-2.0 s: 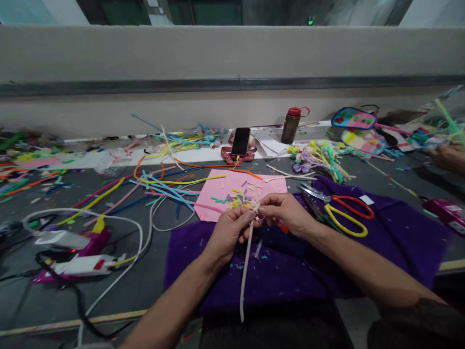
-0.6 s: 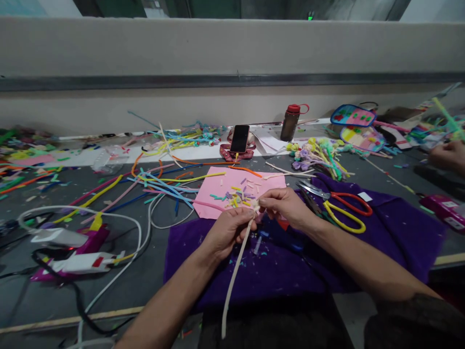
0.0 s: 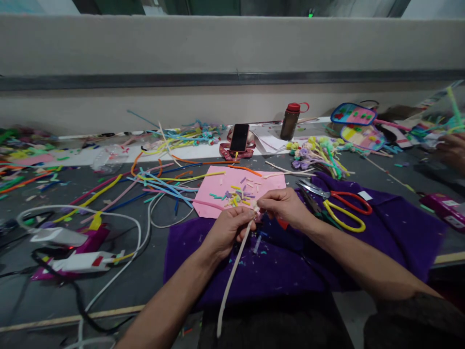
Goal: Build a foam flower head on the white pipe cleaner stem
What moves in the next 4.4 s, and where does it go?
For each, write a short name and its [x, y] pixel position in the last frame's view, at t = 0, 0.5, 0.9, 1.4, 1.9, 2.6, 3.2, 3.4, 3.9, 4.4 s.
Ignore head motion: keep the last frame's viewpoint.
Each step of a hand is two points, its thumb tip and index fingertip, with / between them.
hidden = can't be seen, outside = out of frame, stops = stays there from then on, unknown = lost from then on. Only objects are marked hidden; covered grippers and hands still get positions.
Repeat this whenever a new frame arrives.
white pipe cleaner stem with flower head: [235, 267] [241, 258] [242, 258] [238, 261] [231, 266] [217, 269] [218, 271] [221, 269] [232, 262] [247, 256]
left hand: [256, 210]/[255, 224] [252, 208]/[254, 218] [255, 209]/[255, 219] [256, 209]/[254, 219] [256, 210]/[252, 220] [254, 212]/[251, 225] [259, 216]/[254, 224] [260, 217]/[255, 225] [250, 206]/[253, 214] [250, 207]/[245, 196]
right hand: [259, 203]/[259, 210] [258, 201]/[260, 208] [257, 206]/[260, 212] [256, 207]/[260, 212] [255, 211]/[259, 215] [259, 201]/[260, 210] [258, 207]/[261, 213] [259, 207]/[261, 212] [261, 194]/[258, 205] [251, 216]/[255, 220]

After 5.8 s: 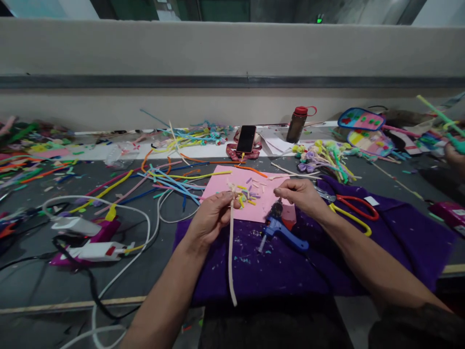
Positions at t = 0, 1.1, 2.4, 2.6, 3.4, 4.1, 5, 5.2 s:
white pipe cleaner stem with flower head: [231, 247] [238, 250] [246, 247] [250, 247] [250, 251] [246, 255] stops
blue hot glue gun: [277, 227] [277, 222] [285, 201] [287, 204] [285, 205] stops
left hand: [237, 194]/[239, 202] [256, 207]/[256, 214] [245, 201]/[251, 208] [248, 203]/[252, 207] [242, 200]/[247, 200] [244, 200]/[250, 206] [247, 203]/[252, 207] [247, 203]/[252, 208]
right hand: [276, 191]/[279, 198] [285, 237]/[288, 224] [294, 215]/[278, 218] [291, 218]/[279, 223] [290, 218]/[285, 236] [288, 218]/[283, 232] [286, 215]/[290, 239] [286, 217]/[290, 240]

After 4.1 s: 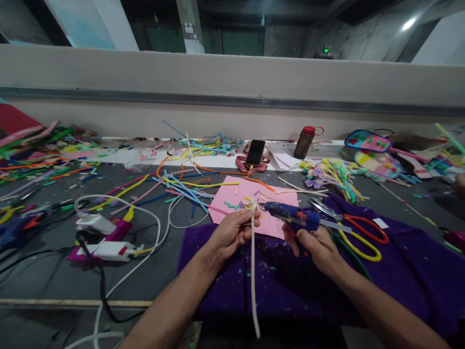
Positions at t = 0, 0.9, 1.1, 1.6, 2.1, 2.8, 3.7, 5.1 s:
white pipe cleaner stem with flower head: [253, 267] [252, 264] [252, 264] [253, 264] [251, 266] [244, 264] [238, 259] [236, 263]
right hand: [296, 232]/[291, 246] [294, 229]/[297, 254] stops

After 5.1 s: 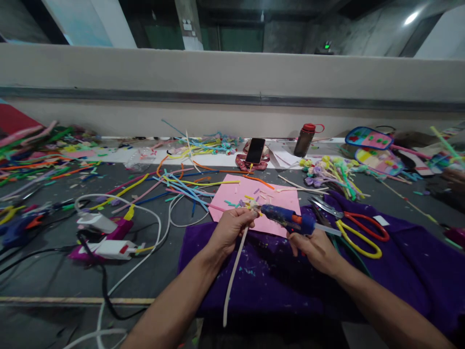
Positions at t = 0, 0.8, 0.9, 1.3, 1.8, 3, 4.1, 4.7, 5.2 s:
white pipe cleaner stem with flower head: [237, 261] [236, 259] [235, 258] [236, 265] [241, 269] stops
blue hot glue gun: [290, 220] [302, 214] [299, 213] [272, 233] [273, 243] stops
left hand: [258, 212]/[256, 220] [257, 212]/[252, 222] [255, 210]/[251, 220] [259, 216]/[259, 221] [266, 219]/[264, 229] [271, 223]/[265, 233] [272, 224]/[268, 235] [270, 224]/[265, 238] [268, 224]/[263, 239]
right hand: [291, 233]/[296, 253] [298, 228]/[298, 245] [293, 226]/[295, 232] [285, 243]/[283, 230] [268, 216]/[267, 218] [272, 218]/[273, 222] [271, 216]/[274, 223] [269, 217]/[271, 224] [268, 218]/[269, 224]

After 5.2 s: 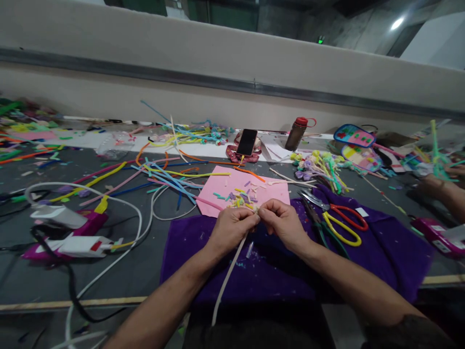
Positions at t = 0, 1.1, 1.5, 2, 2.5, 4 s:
white pipe cleaner stem with flower head: [232, 265] [241, 254] [247, 260] [253, 266] [257, 267] [264, 255]
left hand: [260, 217]/[254, 232] [262, 211]/[263, 213] [259, 209]/[262, 211] [255, 208]/[258, 214] [254, 208]/[253, 217] [258, 209]/[256, 217]
right hand: [260, 211]/[261, 217] [255, 215]/[254, 226] [257, 215]/[256, 226] [255, 221]/[252, 230] stops

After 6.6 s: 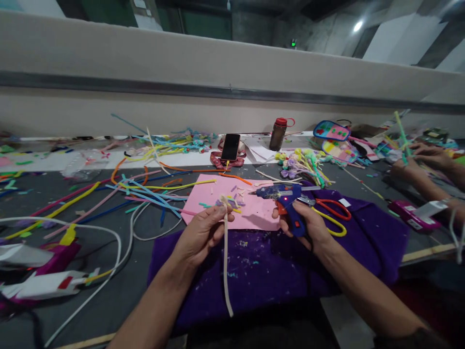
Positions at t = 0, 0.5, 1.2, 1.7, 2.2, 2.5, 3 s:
white pipe cleaner stem with flower head: [226, 254] [237, 261] [236, 264] [236, 264] [235, 263] [233, 260] [226, 252]
blue hot glue gun: [286, 199] [272, 217] [271, 219] [270, 218] [271, 222] [272, 225] [257, 236]
left hand: [226, 209]/[232, 211] [228, 213]/[236, 216] [232, 214]/[238, 218] [233, 215]/[237, 223] [233, 214]/[237, 219] [229, 212]/[234, 220] [219, 207]/[226, 209]
right hand: [291, 204]/[278, 205] [274, 238]/[263, 238] [274, 238]/[272, 251] [272, 239]/[270, 248] [273, 242]/[270, 248] [276, 248]/[271, 251] [271, 249]/[264, 230]

